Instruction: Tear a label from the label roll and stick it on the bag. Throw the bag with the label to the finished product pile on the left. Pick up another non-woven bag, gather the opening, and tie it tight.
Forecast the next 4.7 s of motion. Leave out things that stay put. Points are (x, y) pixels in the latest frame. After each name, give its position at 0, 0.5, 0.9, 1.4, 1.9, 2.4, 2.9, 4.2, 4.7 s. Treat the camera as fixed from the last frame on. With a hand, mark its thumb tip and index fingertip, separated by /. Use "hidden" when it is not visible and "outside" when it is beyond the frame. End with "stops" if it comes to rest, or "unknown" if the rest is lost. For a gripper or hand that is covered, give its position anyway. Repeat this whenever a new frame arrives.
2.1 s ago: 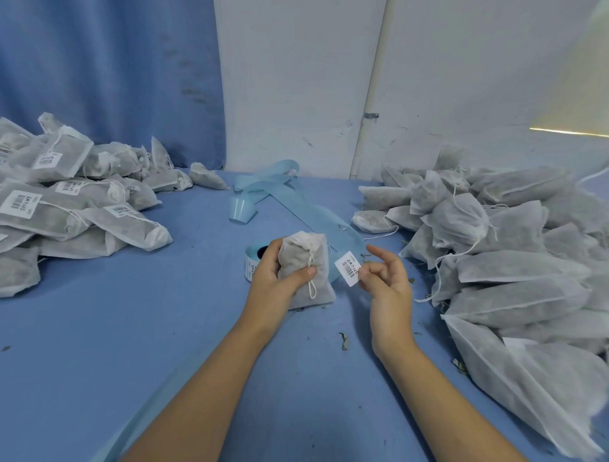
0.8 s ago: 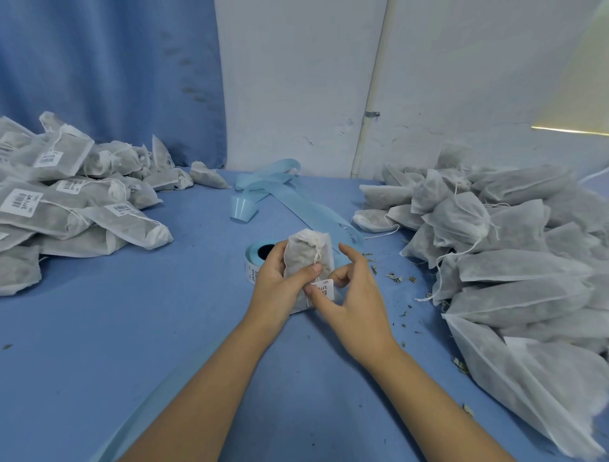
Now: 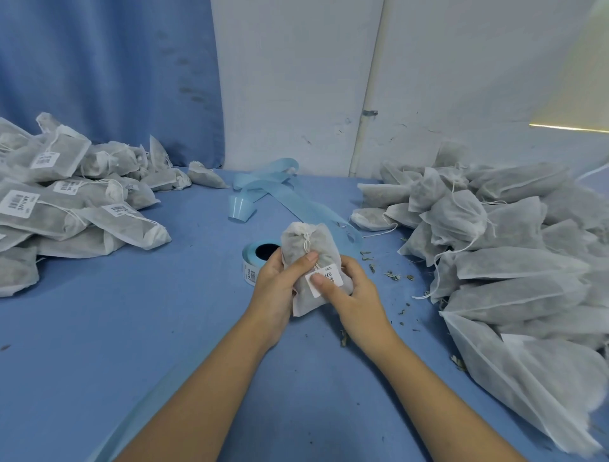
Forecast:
white non-woven drawstring bag: (313, 266) (315, 254) (325, 247) (293, 212) (213, 230) stops
white barcode label: (324, 280) (323, 275) (330, 267) (306, 231) hidden hidden hidden hidden hidden
white non-woven drawstring bag: (373, 219) (373, 219) (373, 219) (373, 219) (373, 219) (373, 219) (366, 205) (336, 240) (338, 251)
left hand: (318, 255)/(317, 241) (319, 253)/(318, 242) (322, 263)/(329, 258) (296, 237)/(302, 242) (315, 245)/(325, 228) (333, 221)/(341, 210) (329, 227)/(339, 216) (336, 267)/(343, 253) (343, 285)/(355, 268)
right hand: (309, 275)/(316, 263) (327, 263)/(318, 256) (340, 260)/(332, 257) (353, 258)/(342, 257) (356, 264)/(348, 255) (372, 243)/(361, 232) (377, 234)/(366, 204) (355, 268)/(341, 267) (345, 271)/(342, 271)

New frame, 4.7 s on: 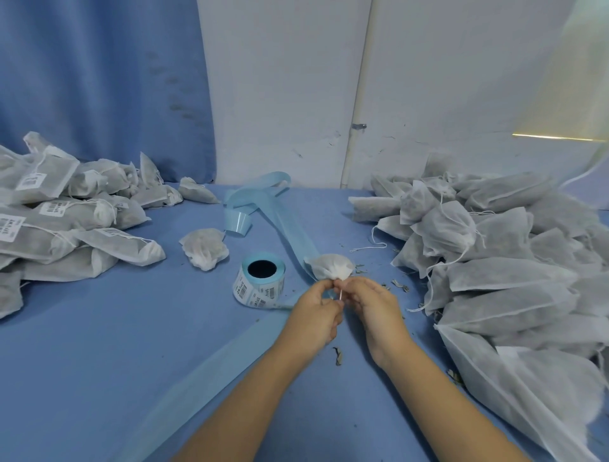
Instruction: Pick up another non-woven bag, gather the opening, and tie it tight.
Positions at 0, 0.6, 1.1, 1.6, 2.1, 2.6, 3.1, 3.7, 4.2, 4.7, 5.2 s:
left hand: (337, 300)/(348, 283) (335, 286)/(334, 288) (334, 287)/(332, 294) (335, 276)/(341, 253) (338, 289)/(341, 297) (315, 274)/(320, 281) (325, 280)/(330, 285) (327, 279)/(334, 286) (331, 280)/(337, 284) (336, 283)/(345, 285) (323, 296)/(330, 266)
right hand: (338, 286)/(335, 287) (350, 272)/(345, 276) (347, 282)/(343, 286) (347, 293)/(338, 253) (350, 278)/(343, 266) (331, 283)/(328, 282) (328, 290)/(331, 292) (335, 287)/(336, 293) (354, 278)/(348, 277) (364, 275)/(361, 273) (366, 277)/(364, 277)

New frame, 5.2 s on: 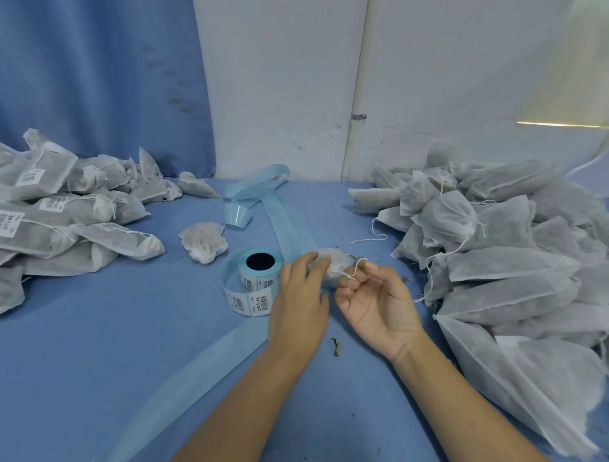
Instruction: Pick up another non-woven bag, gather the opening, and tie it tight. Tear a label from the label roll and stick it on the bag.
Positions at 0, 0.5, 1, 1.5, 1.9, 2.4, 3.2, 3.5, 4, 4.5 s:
white non-woven drawstring bag: (329, 265) (314, 248) (314, 249) (314, 243) (298, 237) (294, 235) (279, 296) (278, 296) (280, 302) (281, 300)
white barcode label: hidden hidden hidden hidden hidden hidden (314, 286) (318, 281) (320, 284) (338, 278)
barcode label roll with blue backing: (259, 273) (259, 273) (259, 273) (259, 273) (259, 273) hidden hidden hidden (257, 266) (240, 264)
left hand: (321, 288)/(328, 258) (300, 243)/(304, 227) (288, 242)/(292, 223) (319, 243)/(306, 236) (299, 233)/(289, 235) (290, 229)/(288, 226) (262, 284)/(283, 256) (258, 284)/(271, 276) (258, 279)/(259, 291) (261, 271)/(277, 276)
right hand: (362, 267)/(362, 267) (348, 267)/(353, 267) (338, 265)/(337, 265) (334, 264)/(335, 264) (326, 272)/(318, 297) (307, 295)/(294, 268) (344, 281)/(342, 280) (350, 276)/(346, 272) (332, 276)/(331, 282) (352, 270)/(348, 275)

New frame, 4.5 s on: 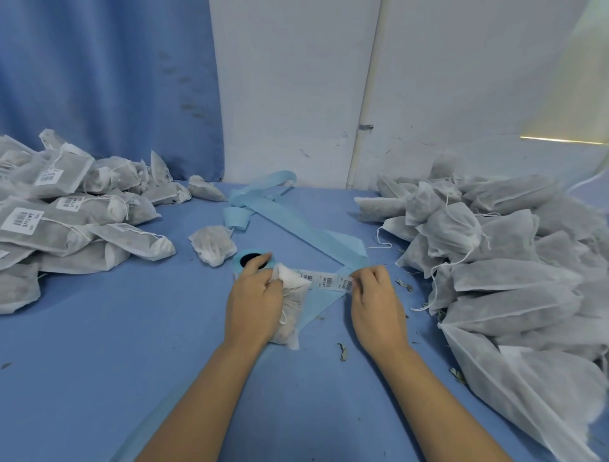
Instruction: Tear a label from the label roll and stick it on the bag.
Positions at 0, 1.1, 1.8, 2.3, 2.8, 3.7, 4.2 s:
white non-woven drawstring bag: (288, 304) (319, 320) (312, 308) (307, 276) stops
white barcode label: (344, 284) hidden hidden (347, 283) (322, 302) (324, 294) (318, 291)
left hand: (269, 275)/(285, 281) (310, 310)/(336, 286) (295, 294)/(318, 265) (304, 279)/(300, 239) (311, 280)/(305, 241) (311, 277)/(307, 249) (306, 274)/(307, 252)
right hand: (358, 277)/(354, 282) (339, 286)/(336, 270) (371, 274)/(366, 269) (363, 283)/(371, 250) (337, 296)/(334, 253) (309, 297)/(345, 248) (322, 282)/(325, 273)

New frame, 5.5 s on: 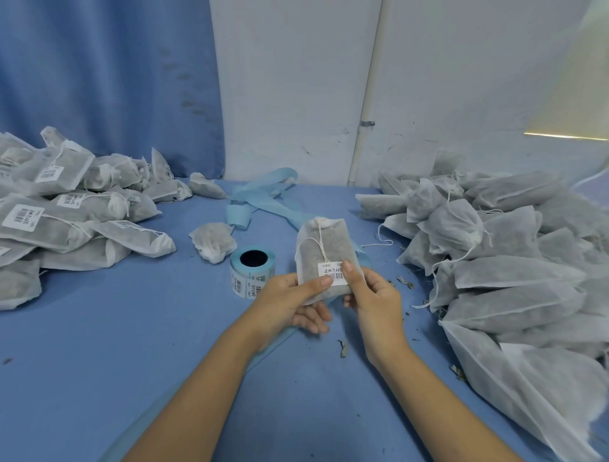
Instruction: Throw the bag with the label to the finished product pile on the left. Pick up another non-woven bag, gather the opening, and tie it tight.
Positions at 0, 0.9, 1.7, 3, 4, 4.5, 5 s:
white non-woven drawstring bag: (326, 259) (186, 187) stops
white non-woven drawstring bag: (453, 228) (453, 228) (434, 209) (320, 254) (332, 251) (330, 257) (317, 256)
left hand: (334, 280)/(331, 287) (344, 250)/(356, 237) (361, 259)/(375, 248) (332, 286)/(345, 269) (341, 281)/(350, 279) (340, 274)/(337, 276) (343, 267)/(353, 265)
right hand: (344, 261)/(335, 276) (386, 263)/(404, 235) (415, 257)/(431, 219) (336, 272)/(328, 276) (355, 265)/(348, 264) (365, 265)/(360, 278) (354, 282)/(343, 251)

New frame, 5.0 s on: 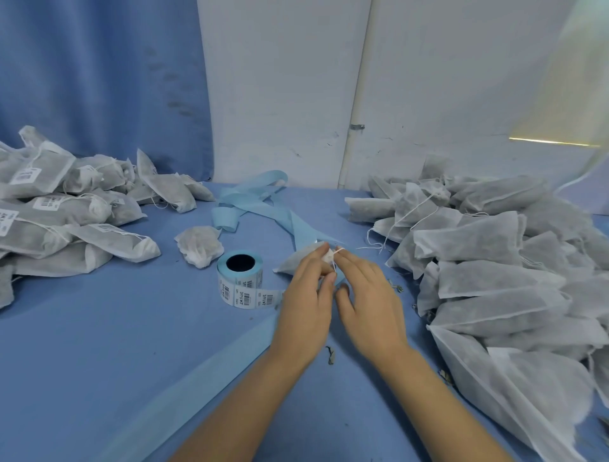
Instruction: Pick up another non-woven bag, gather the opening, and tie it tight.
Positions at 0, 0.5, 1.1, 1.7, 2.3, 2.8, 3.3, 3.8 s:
left hand: (331, 272)/(341, 270) (330, 277)/(339, 280) (314, 262)/(323, 268) (324, 265)/(330, 268) (327, 269)/(335, 273) (328, 271)/(335, 272) (332, 270)/(339, 267) (302, 289)/(326, 267)
right hand: (343, 286)/(332, 255) (346, 272)/(337, 250) (337, 269)/(336, 265) (330, 278)/(334, 278) (338, 277)/(337, 275) (356, 267)/(354, 268) (361, 266)/(362, 266) (357, 264)/(359, 270)

